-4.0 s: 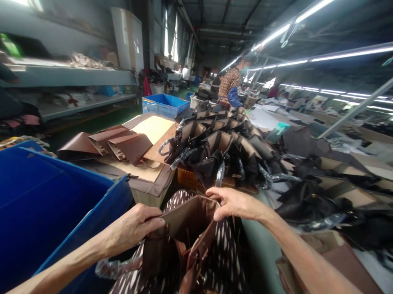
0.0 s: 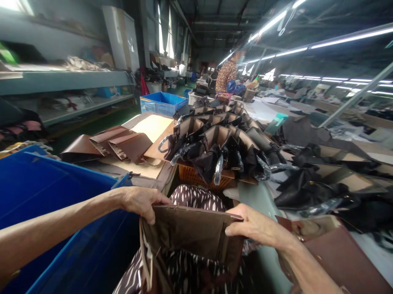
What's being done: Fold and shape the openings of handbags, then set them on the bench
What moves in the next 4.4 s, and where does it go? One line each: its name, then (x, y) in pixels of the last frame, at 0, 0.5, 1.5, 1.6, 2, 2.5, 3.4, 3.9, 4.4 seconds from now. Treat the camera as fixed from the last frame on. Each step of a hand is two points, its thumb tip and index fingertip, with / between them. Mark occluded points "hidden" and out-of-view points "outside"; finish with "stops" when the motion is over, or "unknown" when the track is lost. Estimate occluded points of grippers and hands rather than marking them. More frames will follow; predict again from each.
brown leather handbag: (190, 245) (209, 245) (227, 242) (227, 241) (223, 240) (225, 236) (226, 237) (223, 236) (227, 237)
left hand: (151, 225)/(175, 221) (175, 222)/(193, 212) (218, 210)/(217, 214) (217, 208)/(215, 212) (215, 205)/(212, 208) (214, 202)/(212, 205) stops
right hand: (233, 235)/(233, 238) (248, 238)/(247, 242) (250, 230)/(246, 231) (249, 221)/(241, 224) (246, 214)/(242, 222) (244, 211)/(249, 224) (241, 208)/(246, 221) (237, 202)/(252, 215) (239, 204)/(253, 216)

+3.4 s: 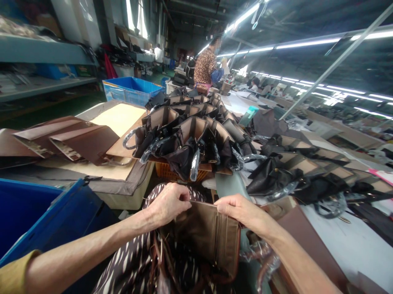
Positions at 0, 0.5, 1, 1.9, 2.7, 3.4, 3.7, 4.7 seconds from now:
brown leather handbag: (200, 243) (197, 242) (201, 242) (196, 243) (191, 243) (191, 250) (193, 246) (188, 245)
left hand: (187, 203)/(185, 208) (187, 203)/(185, 207) (187, 201)/(187, 206) (180, 218)/(183, 193) (182, 203)/(182, 208) (180, 211)/(185, 206) (165, 214)/(171, 205) (163, 211)/(168, 206)
right hand: (216, 208)/(220, 220) (212, 200)/(227, 212) (214, 201)/(228, 213) (199, 200)/(200, 208) (197, 201)/(198, 209) (187, 205)/(187, 207) (187, 203)/(189, 209) (175, 200)/(177, 205)

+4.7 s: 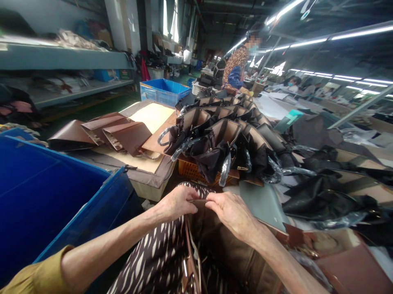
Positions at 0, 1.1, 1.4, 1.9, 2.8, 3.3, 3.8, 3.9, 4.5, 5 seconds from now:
brown leather handbag: (221, 253) (222, 259) (231, 264) (206, 226) (185, 262) (186, 260) (189, 262) (189, 263) (184, 264) (180, 263)
left hand: (195, 212)/(199, 207) (190, 213)/(197, 194) (202, 212)/(201, 194) (185, 212)/(187, 191) (179, 216)/(179, 215) (187, 219)/(186, 222) (187, 218)/(188, 222) (187, 219)/(188, 222) (191, 223)/(184, 228) (173, 214)/(173, 215)
right hand: (208, 203)/(209, 208) (198, 207)/(195, 211) (203, 200)/(202, 204) (224, 190)/(227, 196) (209, 222)/(218, 233) (209, 221)/(218, 233) (209, 223)/(214, 235) (208, 228)/(212, 234) (202, 218)/(200, 227) (191, 220)/(198, 230)

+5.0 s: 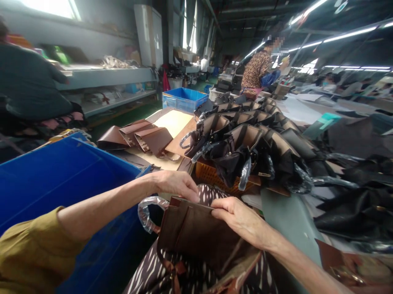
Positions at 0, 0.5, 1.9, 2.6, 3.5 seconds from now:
left hand: (199, 204)/(198, 207) (188, 206)/(189, 209) (183, 204)/(177, 215) (192, 213)/(186, 218) (188, 230)/(185, 228)
right hand: (214, 213)/(221, 223) (210, 210)/(224, 218) (196, 212)/(207, 221) (190, 209)/(199, 221) (247, 233)/(250, 250)

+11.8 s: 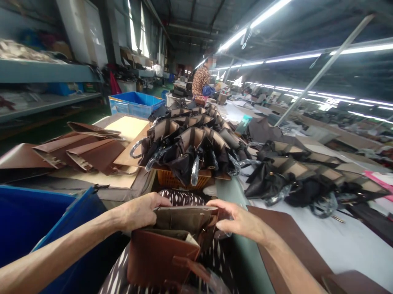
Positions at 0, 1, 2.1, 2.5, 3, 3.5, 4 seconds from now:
left hand: (155, 225)/(175, 222) (158, 223)/(175, 221) (161, 220)/(179, 222) (162, 221)/(180, 220) (161, 218)/(178, 214) (168, 206)/(172, 209) (170, 206)/(172, 212)
right hand: (220, 227)/(207, 211) (201, 217)/(202, 213) (202, 208)/(204, 217) (193, 215)/(193, 208) (190, 210)/(191, 207) (193, 206)/(190, 207) (190, 209)/(191, 205)

